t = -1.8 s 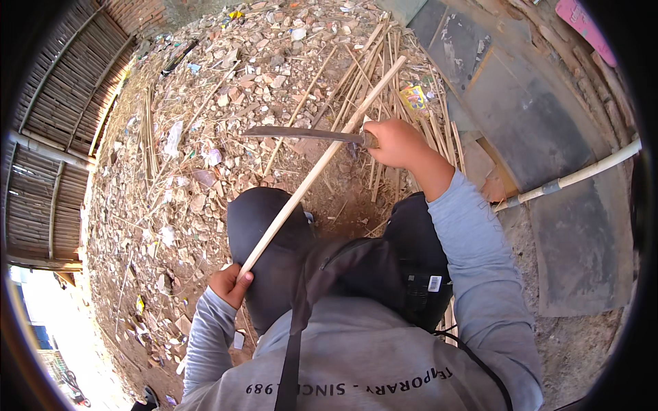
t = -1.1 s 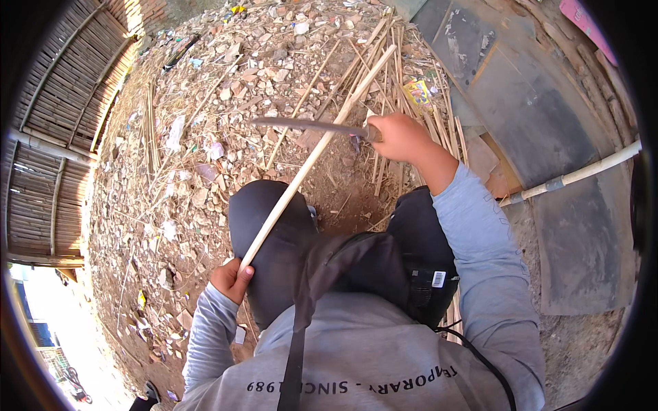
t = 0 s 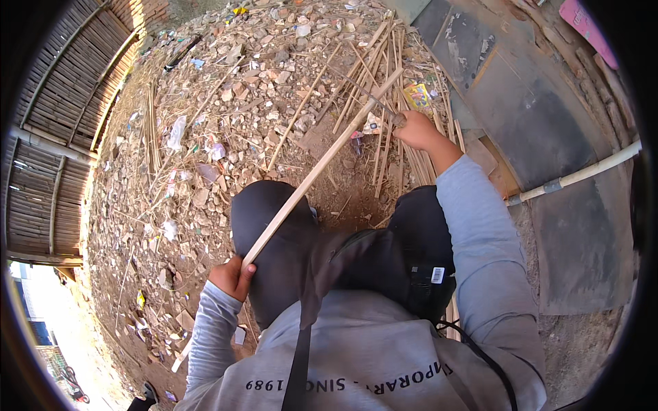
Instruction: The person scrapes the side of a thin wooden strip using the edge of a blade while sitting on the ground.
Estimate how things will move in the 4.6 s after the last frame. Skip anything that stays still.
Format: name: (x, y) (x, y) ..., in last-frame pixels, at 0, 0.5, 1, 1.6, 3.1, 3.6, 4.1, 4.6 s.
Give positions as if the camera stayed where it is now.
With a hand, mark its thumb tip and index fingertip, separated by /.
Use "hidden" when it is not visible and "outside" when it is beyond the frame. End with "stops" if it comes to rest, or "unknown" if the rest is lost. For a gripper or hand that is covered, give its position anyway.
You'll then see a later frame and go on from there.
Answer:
thin wooden strip: (290, 203) (289, 205) (292, 204) (291, 204) (352, 166) (349, 140) (337, 161) (321, 179)
machete with wooden handle: (370, 96) (379, 92) (376, 81) (404, 67) (388, 79) (378, 78) (415, 74) (361, 66)
left hand: (254, 264)/(240, 273) (253, 265)/(239, 274) (252, 266)/(238, 276) (246, 254)/(227, 256) (321, 235)/(307, 232) (279, 220)/(261, 201) (297, 206)/(289, 190) (260, 235)/(245, 219)
right hand: (393, 131)/(396, 124) (397, 128)/(397, 120) (401, 121)/(406, 111) (403, 124)/(400, 115) (395, 150)/(398, 144) (389, 140)/(391, 133) (398, 144)/(401, 139) (367, 142)/(369, 134)

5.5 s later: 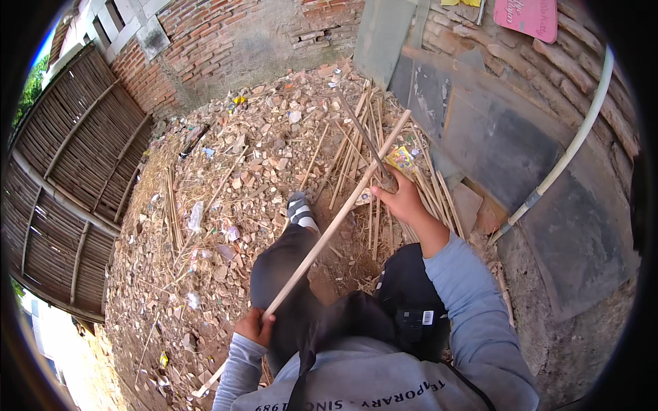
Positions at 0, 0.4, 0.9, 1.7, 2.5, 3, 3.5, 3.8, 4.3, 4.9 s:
thin wooden strip: (309, 258) (309, 257) (309, 249) (306, 246) (305, 242) (302, 246) (303, 252) (304, 248) (304, 258) (306, 267)
machete with wooden handle: (368, 142) (334, 189) (320, 216) (334, 190) (343, 185) (324, 207) (330, 198) (346, 167) (328, 193) (317, 228)
left hand: (273, 316)/(261, 313) (276, 310)/(265, 309) (273, 307)/(266, 313) (268, 301)/(262, 308) (267, 300)/(260, 308) (267, 300)/(261, 308) (267, 300)/(261, 309) (268, 302)/(260, 309) (269, 310)/(262, 320) (271, 308)/(263, 318)
right hand: (372, 188)/(377, 170) (373, 212)/(381, 203) (369, 223)/(368, 213) (378, 211)/(377, 202) (373, 216)/(371, 207) (366, 229)/(365, 218) (378, 216)/(372, 205) (375, 204)/(373, 194) (374, 215)/(374, 208) (367, 228)/(369, 217)

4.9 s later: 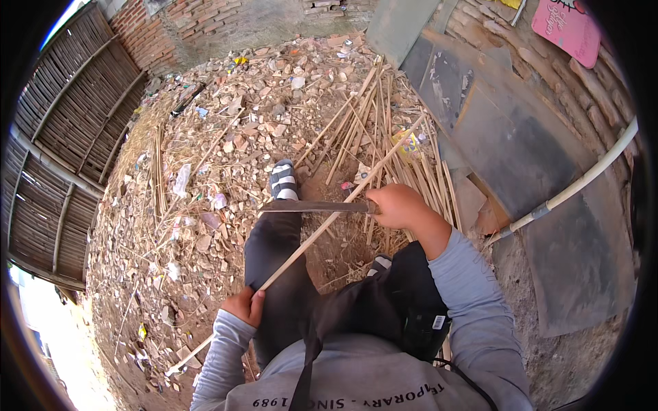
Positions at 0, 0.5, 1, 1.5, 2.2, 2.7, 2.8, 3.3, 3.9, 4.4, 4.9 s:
machete with wooden handle: (321, 207) (328, 205) (347, 161) (361, 153) (333, 198) (344, 166) (353, 153) (351, 156) (326, 200) (323, 210) (342, 174)
right hand: (376, 213)/(379, 201) (381, 216)/(382, 203) (385, 198)/(388, 187) (384, 190)/(390, 183) (384, 211)/(383, 199) (385, 201)/(386, 191) (387, 192)/(391, 184) (384, 195)/(386, 185) (378, 213)/(381, 202) (380, 213)/(381, 203) (385, 201)/(390, 194)

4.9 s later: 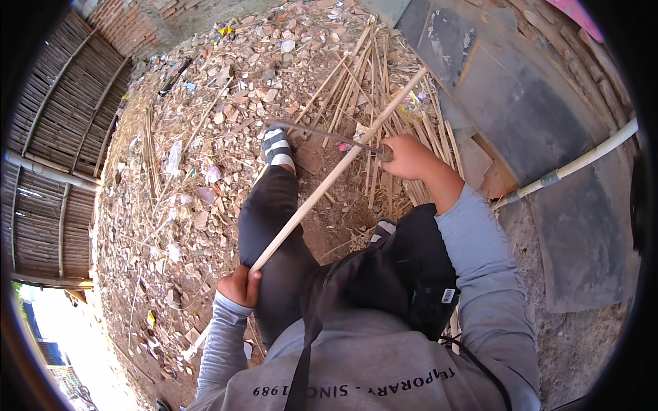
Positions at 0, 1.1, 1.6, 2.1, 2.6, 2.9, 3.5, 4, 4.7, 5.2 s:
thin wooden strip: (304, 210) (303, 208) (301, 195) (293, 211) (295, 214) (301, 215) (304, 210) (297, 208) stops
machete with wooden handle: (333, 137) (341, 115) (319, 151) (332, 148) (322, 163) (327, 147) (332, 135) (332, 130) (319, 158) (337, 127)
left hand: (260, 272)/(247, 280) (255, 273)/(246, 280) (253, 272)/(246, 280) (254, 279)/(243, 283) (254, 288)/(244, 286) (255, 282)/(245, 283) (254, 281)/(246, 280) stops
right hand: (382, 163)/(387, 155) (389, 150)/(391, 143) (378, 164)/(382, 155) (387, 164)/(389, 153) (378, 174)/(381, 160) (378, 169)/(383, 158) (382, 168)/(385, 158) (378, 162)/(383, 153) (379, 164)/(384, 156) (382, 159)/(387, 151)

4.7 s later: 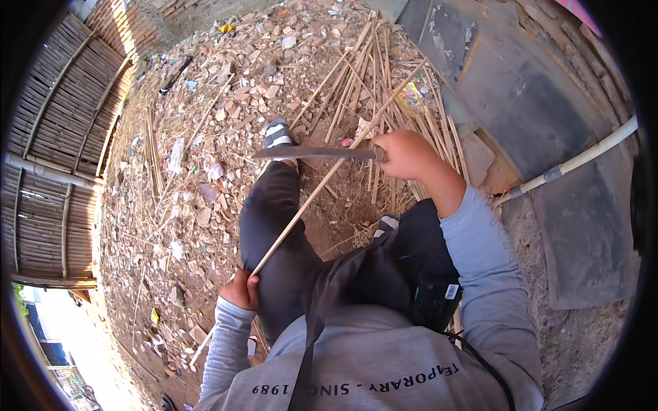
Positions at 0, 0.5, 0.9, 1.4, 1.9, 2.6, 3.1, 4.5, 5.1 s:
machete with wooden handle: (323, 152) (341, 121) (325, 148) (335, 142) (331, 132) (334, 122) (337, 121) (356, 97) (332, 132)
left hand: (256, 276)/(249, 278) (255, 273)/(248, 275) (255, 275)/(248, 279) (248, 282)/(243, 287) (244, 295)/(243, 302) (244, 292)/(241, 300) (241, 290)/(240, 300) (241, 291)/(237, 296) (241, 291)/(235, 295)
right hand: (383, 159)/(389, 150) (386, 153)/(392, 145) (384, 158)/(389, 148) (390, 160)/(393, 149) (385, 161)/(386, 151) (384, 149)/(388, 140) (383, 149)/(386, 138) (395, 135)/(401, 128) (391, 150)/(395, 139)

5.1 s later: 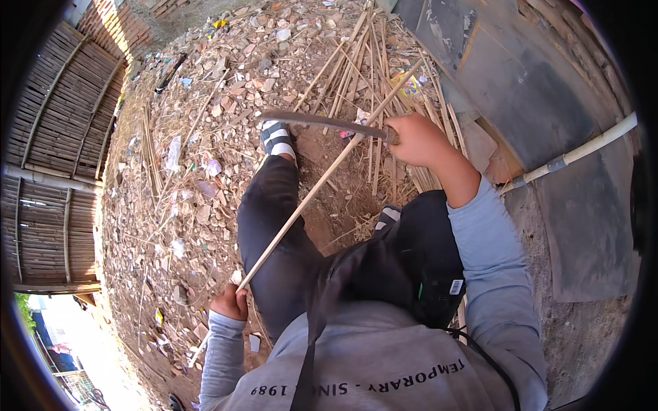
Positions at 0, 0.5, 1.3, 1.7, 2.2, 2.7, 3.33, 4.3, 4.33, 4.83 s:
thin wooden strip: (300, 209) (297, 205) (298, 197) (295, 196) (295, 196) (298, 216) (294, 209) (296, 220) stops
machete with wooden handle: (331, 123) (325, 132) (333, 112) (323, 119) (321, 130) (335, 129) (338, 123) (320, 144) (323, 143) (345, 104)
left hand: (243, 289)/(237, 293) (242, 289)/(238, 293) (243, 285)/(241, 293) (246, 285)/(240, 290) (251, 286)/(241, 288) (251, 308)/(241, 309) (244, 295)/(240, 304) stops
right hand: (392, 141)/(396, 130) (389, 143)/(393, 133) (389, 138)/(391, 127) (385, 143)/(387, 132) (389, 142)/(390, 132) (393, 144)/(398, 136) (393, 147)/(399, 138) (385, 151)/(390, 144) (383, 155)/(388, 147) (398, 140)/(398, 134)

